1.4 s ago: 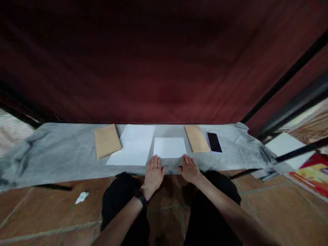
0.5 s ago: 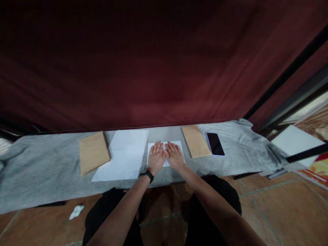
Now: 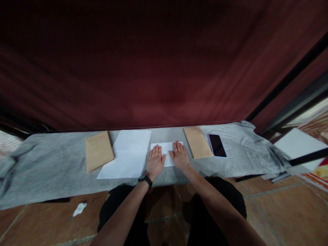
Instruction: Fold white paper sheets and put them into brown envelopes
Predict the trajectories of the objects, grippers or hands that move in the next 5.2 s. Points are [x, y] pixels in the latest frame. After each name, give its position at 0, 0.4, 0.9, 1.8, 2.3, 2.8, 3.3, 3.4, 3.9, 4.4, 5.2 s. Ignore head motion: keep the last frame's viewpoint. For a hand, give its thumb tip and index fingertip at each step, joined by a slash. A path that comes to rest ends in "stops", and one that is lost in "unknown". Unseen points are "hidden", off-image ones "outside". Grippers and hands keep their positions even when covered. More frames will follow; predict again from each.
left hand: [164, 156]/[160, 148] [164, 162]/[160, 152] [162, 167]/[156, 158] [167, 171]/[162, 162] [171, 156]/[169, 148] [167, 150]/[165, 143] [164, 152]/[161, 144] [164, 154]/[160, 146] [166, 168]/[165, 158] [164, 175]/[156, 162] [167, 183]/[162, 167]
right hand: [171, 152]/[175, 144] [173, 152]/[178, 144] [171, 164]/[175, 153] [173, 173]/[174, 162] [172, 162]/[170, 154] [171, 151]/[172, 144] [172, 151]/[178, 143] [173, 152]/[178, 143] [169, 163]/[170, 152] [175, 165]/[175, 154] [182, 159]/[186, 150]

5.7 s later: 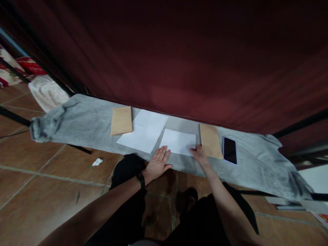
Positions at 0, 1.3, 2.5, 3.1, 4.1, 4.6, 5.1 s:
folded white paper sheet: [178, 142] [186, 130] [179, 147] [177, 143] stops
left hand: [171, 165]/[170, 151] [177, 135]/[177, 133] [160, 157]/[175, 150] [160, 155]/[174, 148] [181, 144]/[183, 137] [177, 163]/[179, 151] [171, 172]/[175, 158]
right hand: [190, 149]/[190, 148] [194, 139]/[194, 138] [192, 157]/[182, 151] [188, 160]/[180, 151] [183, 163]/[178, 151] stops

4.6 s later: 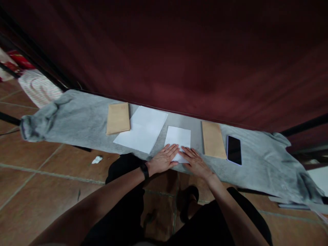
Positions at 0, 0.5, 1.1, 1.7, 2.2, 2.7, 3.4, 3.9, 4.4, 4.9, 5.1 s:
left hand: [178, 164]/[180, 151] [171, 174]/[175, 159] [171, 154]/[175, 150] [169, 152]/[172, 151] [168, 153]/[169, 151] [167, 153]/[166, 155] [167, 140]/[166, 142] [166, 140]/[165, 142] [167, 139]/[165, 141] stops
right hand: [185, 163]/[178, 152] [186, 163]/[179, 154] [185, 161]/[179, 153] [187, 156]/[182, 154] [188, 156]/[184, 155] [188, 154]/[186, 157] [187, 142]/[188, 142] [188, 144]/[189, 146] [188, 144]/[190, 145] [189, 144]/[192, 142] [181, 144]/[183, 137]

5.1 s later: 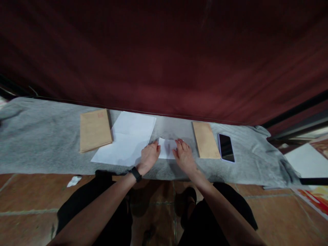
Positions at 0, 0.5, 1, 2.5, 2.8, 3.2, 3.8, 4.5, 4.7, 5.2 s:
folded white paper sheet: [171, 148] [171, 149] [170, 149] [170, 149] [171, 149] [170, 149] [171, 149] [170, 150] [171, 148] [174, 139]
left hand: [158, 146]/[157, 146] [159, 146]/[158, 144] [175, 164]/[170, 148] [167, 153]/[169, 141] [168, 153]/[164, 141] [168, 155]/[162, 142] [166, 154]/[162, 142] [160, 145]/[158, 139] [162, 145]/[159, 138] [168, 148]/[167, 142]
right hand: [175, 151]/[175, 142] [165, 163]/[166, 150] [170, 163]/[168, 150] [168, 150]/[169, 141] [170, 152]/[173, 142] [176, 153]/[180, 143] [175, 157]/[176, 145] [166, 160]/[171, 147] [167, 159]/[169, 146] [182, 139]/[175, 139]

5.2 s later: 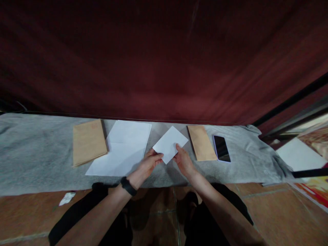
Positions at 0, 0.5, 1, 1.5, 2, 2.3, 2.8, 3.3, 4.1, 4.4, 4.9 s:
folded white paper sheet: [171, 144] [167, 152] stops
left hand: [164, 155]/[164, 148] [156, 156]/[152, 141] [154, 155]/[156, 139] [155, 152]/[154, 142] [169, 165]/[167, 153] [162, 163]/[167, 156] [167, 163]/[170, 153] [167, 159]/[167, 147] [168, 161]/[170, 151] [173, 169]/[175, 157] [172, 160]/[175, 151]
right hand: [178, 144]/[171, 144] [179, 154]/[178, 150] [178, 154]/[177, 151] [166, 165]/[168, 152] [172, 161]/[172, 150] [178, 157]/[177, 149] [176, 154]/[175, 148] [170, 157]/[171, 147] [175, 158]/[177, 148] [177, 157]/[177, 147] [172, 170]/[174, 158]

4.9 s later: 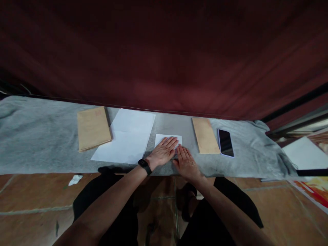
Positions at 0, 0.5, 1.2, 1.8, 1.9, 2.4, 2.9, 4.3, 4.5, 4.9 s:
left hand: [174, 151]/[178, 143] [173, 146]/[176, 137] [166, 148]/[165, 137] [159, 148]/[158, 136] [159, 147]/[158, 135] [156, 144]/[154, 139] [165, 143]/[164, 145] [134, 168]/[141, 146] [131, 166]/[140, 148] [103, 145]/[103, 137]
right hand: [174, 161]/[177, 150] [172, 166]/[174, 154] [176, 148]/[178, 138] [176, 147]/[181, 138] [176, 147]/[181, 137] [176, 147]/[180, 138] [166, 153]/[167, 137] [183, 143]/[183, 144] stops

